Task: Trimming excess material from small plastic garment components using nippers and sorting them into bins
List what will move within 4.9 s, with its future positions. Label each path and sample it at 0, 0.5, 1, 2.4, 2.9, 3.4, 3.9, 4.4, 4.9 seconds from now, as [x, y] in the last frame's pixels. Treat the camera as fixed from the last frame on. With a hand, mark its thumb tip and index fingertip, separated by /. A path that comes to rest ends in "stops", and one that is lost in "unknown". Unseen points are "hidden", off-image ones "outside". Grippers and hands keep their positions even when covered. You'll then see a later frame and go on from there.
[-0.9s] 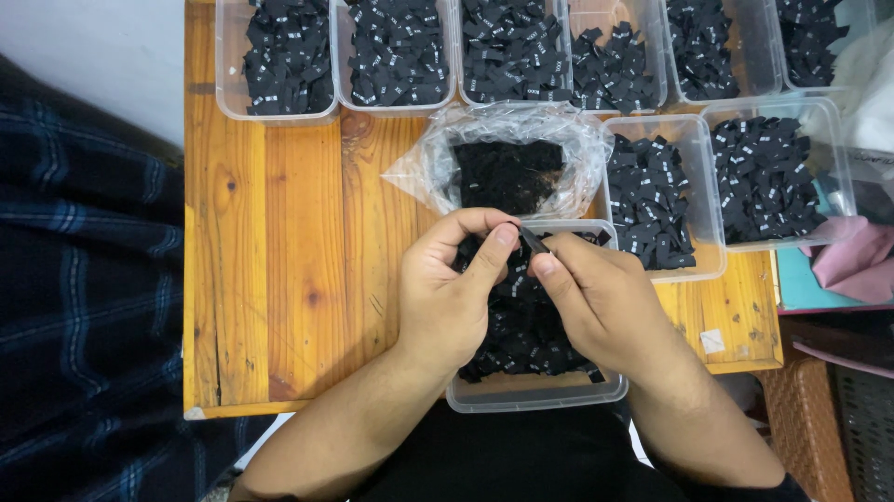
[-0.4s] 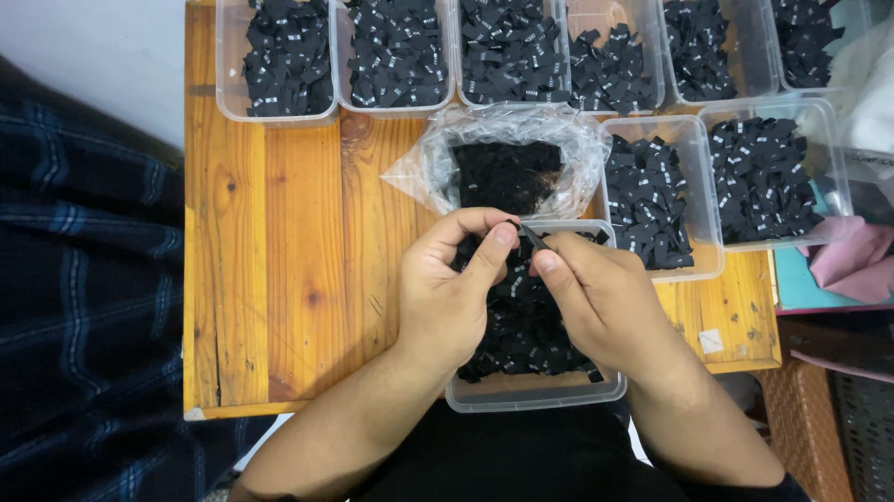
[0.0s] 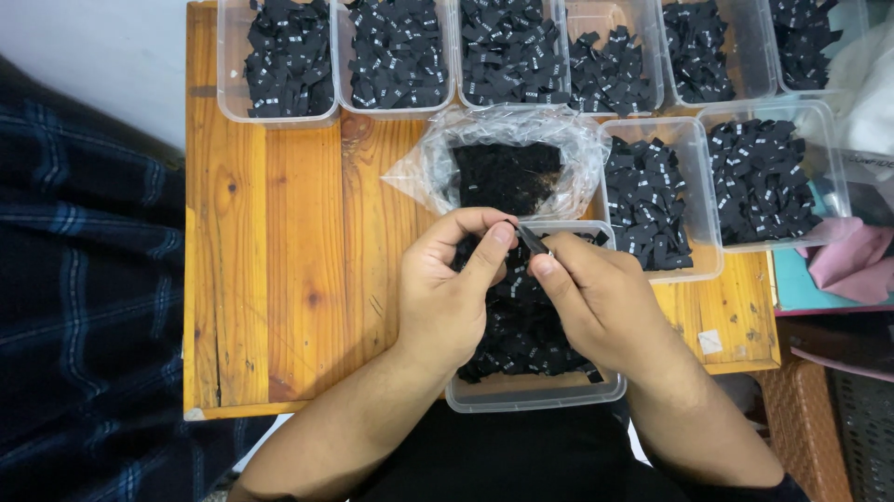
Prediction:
pink-handled nippers: [541, 248] [540, 248] [541, 251] [605, 256] [608, 259] [618, 260] [621, 258] [689, 247] [739, 249]
small black garment tag: [513, 226] [516, 229] [514, 229] [549, 246] [552, 251] [557, 250] [558, 251] [624, 236] hidden
bunch of black garment tags: [465, 254] [468, 254] [467, 254] [488, 272] [489, 274] [489, 271] [489, 271] [484, 265] [484, 260]
left hand: [507, 226]/[513, 217] [509, 228]/[515, 220] [506, 228]/[515, 220] [547, 254]/[557, 237] [551, 258]/[561, 237] [548, 251]/[553, 237] [546, 251]/[549, 239] [536, 250]/[540, 243] [500, 245]/[515, 226]
right hand: [543, 249]/[542, 276] [541, 255]/[542, 278] [537, 252]/[539, 273] [567, 250]/[571, 248] [565, 253]/[571, 255] [571, 250]/[577, 254] [573, 247]/[578, 249] [629, 245]/[641, 248] [687, 239]/[693, 248]

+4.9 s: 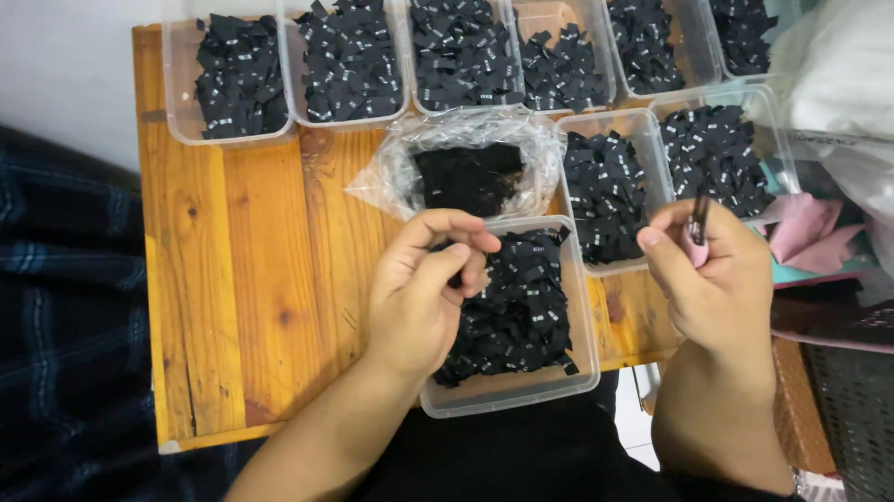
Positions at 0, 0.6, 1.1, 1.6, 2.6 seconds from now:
pink-handled nippers: [696, 234] [689, 226] [551, 52] [529, 124] [551, 221]
left hand: [464, 249]/[477, 229] [441, 241]/[471, 226] [431, 239]/[465, 226] [418, 239]/[451, 213] [458, 241]/[474, 237]
right hand: [647, 228]/[654, 237] [647, 237]/[656, 244] [522, 74]/[534, 78] [481, 148]/[475, 129] [500, 249]/[507, 239]

